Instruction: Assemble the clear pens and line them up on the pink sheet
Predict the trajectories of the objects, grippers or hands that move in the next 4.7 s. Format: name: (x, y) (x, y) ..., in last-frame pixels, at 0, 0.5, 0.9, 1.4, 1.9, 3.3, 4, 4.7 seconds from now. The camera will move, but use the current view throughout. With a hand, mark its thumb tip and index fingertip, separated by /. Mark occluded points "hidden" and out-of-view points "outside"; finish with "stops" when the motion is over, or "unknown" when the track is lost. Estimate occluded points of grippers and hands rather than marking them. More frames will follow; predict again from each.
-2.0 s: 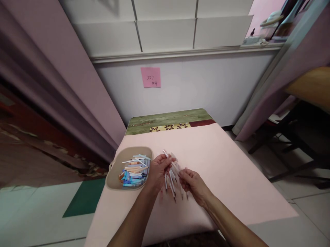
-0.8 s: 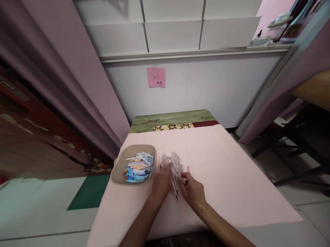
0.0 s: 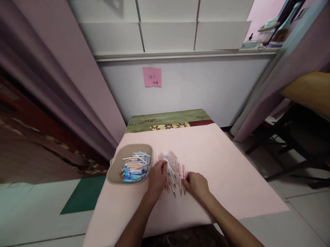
clear pinkish pen: (184, 175) (177, 175) (176, 173) (176, 173) (175, 172) hidden hidden hidden
left hand: (167, 165)/(169, 164) (175, 165)/(175, 164) (173, 162)/(174, 165) (173, 161)/(173, 164) (172, 160)/(172, 162) (166, 160)/(166, 169) (166, 167)/(167, 170) (175, 164)/(174, 167)
right hand: (186, 180)/(188, 183) (181, 173)/(175, 184) (175, 178)/(178, 182) (179, 173)/(177, 178) (178, 176)/(178, 177) (176, 187)/(180, 192) (182, 185)/(185, 188) (175, 185)/(181, 182)

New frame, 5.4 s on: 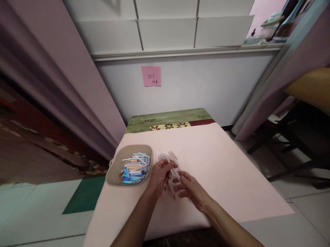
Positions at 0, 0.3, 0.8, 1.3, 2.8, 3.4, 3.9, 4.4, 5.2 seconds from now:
bunch of clear pens: (170, 174) (170, 174) (170, 174) (170, 174) (167, 166) (167, 168) (165, 168) (164, 172) (163, 175)
clear pen with white refill: (176, 174) (177, 175) (178, 178) (180, 168) hidden hidden hidden hidden hidden
left hand: (175, 162)/(173, 166) (174, 162)/(174, 165) (174, 161)/(173, 165) (172, 168)/(169, 171) (179, 191)/(181, 182) (181, 199)/(181, 184) (172, 192)/(178, 185) (172, 190)/(173, 181) (147, 187)/(142, 175)
right hand: (180, 177)/(176, 178) (178, 183)/(180, 178) (181, 175)/(176, 184) (184, 170)/(181, 175) (177, 161)/(177, 156) (176, 160)/(174, 157) (175, 161)/(173, 159) (181, 160)/(176, 159) (180, 165)/(179, 159)

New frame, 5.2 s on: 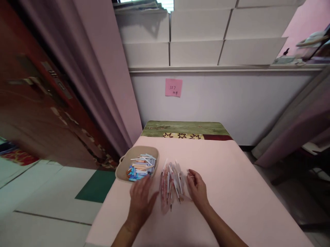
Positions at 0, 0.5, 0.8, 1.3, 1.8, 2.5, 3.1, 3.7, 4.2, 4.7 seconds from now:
bunch of clear pens: (172, 184) (171, 179) (171, 177) (170, 174) (170, 174) (172, 179) (171, 174) (171, 170) (171, 169) (166, 169)
left hand: (155, 192)/(152, 179) (172, 202)/(165, 173) (170, 196)/(165, 174) (172, 184)/(166, 166) (170, 183)/(167, 169) (163, 178)/(163, 168) (171, 189)/(171, 174) (173, 184)/(169, 168) (173, 185)/(171, 170) (175, 193)/(172, 171)
right hand: (189, 178)/(189, 171) (175, 197)/(179, 171) (174, 191)/(178, 171) (173, 185)/(178, 168) (173, 186)/(177, 170) (189, 183)/(190, 178) (181, 186)/(180, 177) (180, 175)/(183, 166) (181, 166)/(182, 161) (172, 164)/(169, 161)

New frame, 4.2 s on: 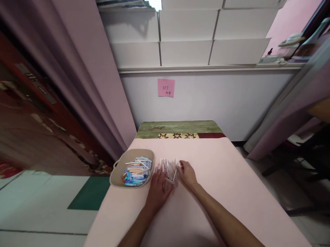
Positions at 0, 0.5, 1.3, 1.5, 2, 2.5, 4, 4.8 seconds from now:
left hand: (170, 186)/(167, 172) (172, 194)/(168, 173) (166, 192)/(166, 180) (165, 207)/(165, 200) (162, 227)/(163, 228) (159, 184)/(159, 180) (159, 190)/(157, 180) (139, 193)/(143, 188)
right hand: (178, 167)/(179, 162) (169, 166)/(166, 163) (184, 165)/(181, 160) (180, 171)/(180, 167) (180, 169)/(178, 170) (182, 171)/(180, 171) (182, 175)/(179, 173) (182, 175)/(180, 173)

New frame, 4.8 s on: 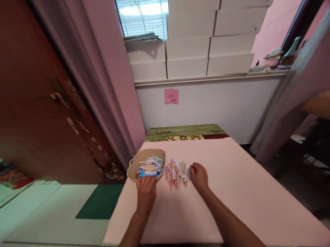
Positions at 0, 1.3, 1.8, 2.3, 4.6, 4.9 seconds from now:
right hand: (192, 168)/(190, 168) (192, 166)/(190, 165) (196, 165)/(193, 164) (190, 168)/(187, 166) (201, 164)/(190, 153) (179, 194)/(177, 176)

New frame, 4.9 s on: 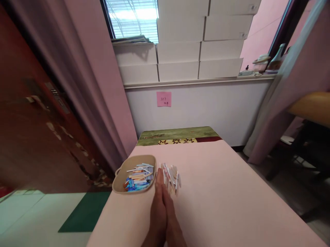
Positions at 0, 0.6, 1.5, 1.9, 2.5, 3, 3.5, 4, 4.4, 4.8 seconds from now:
right hand: (163, 208)/(164, 186) (184, 175)/(174, 171) (185, 137)/(183, 156) (184, 137)/(183, 156) (183, 168)/(184, 173) (182, 169)/(182, 172) (179, 172)/(179, 169) (180, 172)/(180, 174) stops

